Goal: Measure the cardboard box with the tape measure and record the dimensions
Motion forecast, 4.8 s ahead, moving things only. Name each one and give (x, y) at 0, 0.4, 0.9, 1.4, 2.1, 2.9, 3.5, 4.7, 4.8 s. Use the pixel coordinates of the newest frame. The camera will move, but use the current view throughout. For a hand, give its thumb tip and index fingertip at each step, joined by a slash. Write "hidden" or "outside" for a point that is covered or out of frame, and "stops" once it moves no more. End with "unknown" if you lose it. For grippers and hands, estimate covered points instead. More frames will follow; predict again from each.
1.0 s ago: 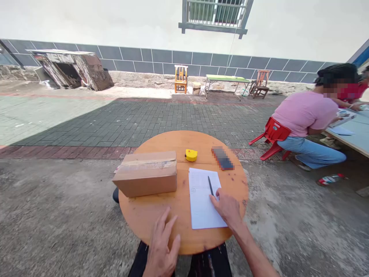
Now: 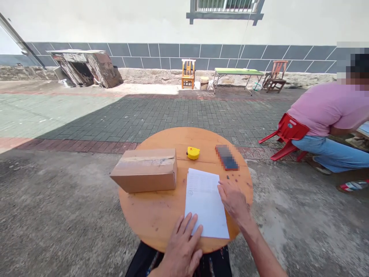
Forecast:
yellow tape measure: (193, 153) (193, 153) (193, 153) (193, 153) (193, 153) (193, 153) (193, 153) (201, 195) (200, 200)
left hand: (195, 248)/(202, 228) (196, 243)/(198, 228) (191, 235)/(197, 230) (189, 233)/(198, 223) (149, 210)/(143, 193) (183, 230)/(187, 220) (183, 230)/(187, 220) (177, 232)/(182, 221) (173, 234)/(178, 222)
right hand: (220, 186)/(218, 185) (206, 176)/(204, 178) (223, 184)/(220, 181) (218, 193)/(214, 191) (184, 209)/(184, 192) (234, 198)/(235, 195) (225, 186)/(226, 183) (206, 184)/(189, 190) (206, 191)/(190, 196)

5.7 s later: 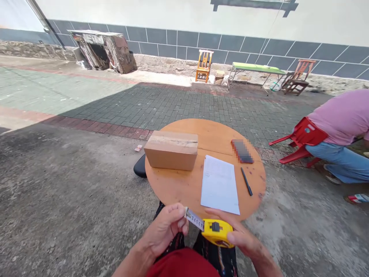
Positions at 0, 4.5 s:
brown cardboard box: (172, 150) (175, 171)
left hand: (186, 210)/(181, 221) (150, 163)/(147, 157)

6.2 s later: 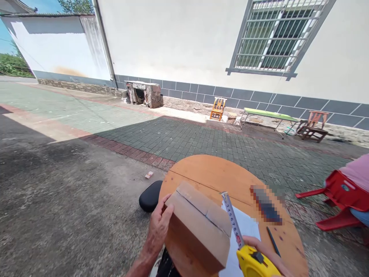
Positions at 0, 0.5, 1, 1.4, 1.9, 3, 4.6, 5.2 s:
brown cardboard box: (198, 226) (199, 226) (192, 223) (192, 224) (193, 228) (194, 221) (200, 208) (201, 205)
yellow tape measure: hidden hidden (228, 220) (210, 202) (207, 199) (253, 222) hidden hidden
left hand: (172, 203)/(171, 195) (172, 207)/(171, 196) (165, 208)/(165, 195) (166, 192)/(165, 183) (172, 186)/(172, 185) (174, 185)/(171, 181) (191, 216)/(193, 209) (193, 204)/(194, 198)

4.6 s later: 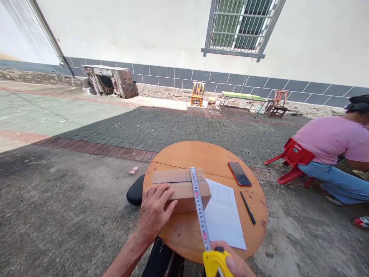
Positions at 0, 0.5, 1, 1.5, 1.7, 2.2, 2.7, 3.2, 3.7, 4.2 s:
brown cardboard box: (181, 190) (182, 188) (181, 164) stops
yellow tape measure: hidden hidden (206, 216) (194, 189) (193, 194) (191, 186) (192, 191) (203, 238) (186, 171) (181, 159)
left hand: (172, 199)/(174, 193) (173, 188)/(174, 183) (169, 161)/(171, 156) (165, 174)/(162, 164) (165, 174)/(161, 164) (164, 174)/(162, 165) (161, 173)/(156, 164) (162, 182)/(162, 181) (163, 192)/(167, 186) (186, 231)/(192, 225)

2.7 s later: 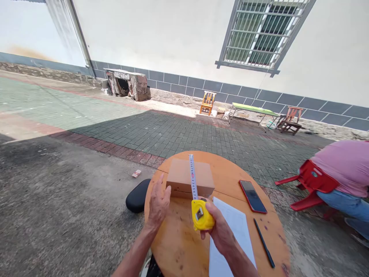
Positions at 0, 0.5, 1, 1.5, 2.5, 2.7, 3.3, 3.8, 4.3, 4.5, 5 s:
yellow tape measure: (202, 215) outside (196, 188) (190, 172) stops
black pen: (264, 242) (264, 242) (264, 242) (264, 242) (279, 255) (267, 253) (245, 236) (240, 239) stops
left hand: (169, 186)/(164, 175) (170, 200)/(170, 198) (170, 212)/(174, 204) (192, 266)/(198, 258) (220, 254)/(228, 253) (219, 253)/(226, 252) (218, 251)/(224, 245) (220, 246)/(224, 241) stops
right hand: (206, 204)/(197, 203) outside/(202, 246) (195, 199)/(192, 182) (220, 182)/(217, 181) (271, 248)/(263, 243) (262, 245)/(250, 237) (232, 226)/(230, 228) (228, 228)/(225, 230) stops

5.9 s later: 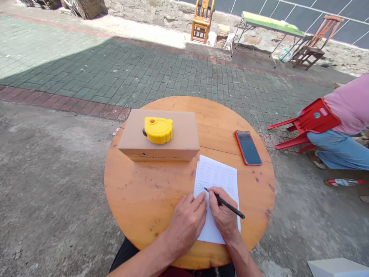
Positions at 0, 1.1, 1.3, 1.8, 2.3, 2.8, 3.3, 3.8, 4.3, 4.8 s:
black pen: (224, 202) (227, 203) (226, 203) (227, 203) (230, 203) (229, 202) (228, 202) (231, 203) (231, 203) (235, 204)
right hand: (211, 192)/(207, 193) (214, 192)/(209, 193) (213, 192)/(208, 194) (213, 193)/(209, 195) (216, 192)/(212, 193) (214, 192)/(211, 194) (214, 193)/(210, 195) (217, 193)/(213, 194) (216, 192)/(212, 194) (221, 192)/(216, 194)

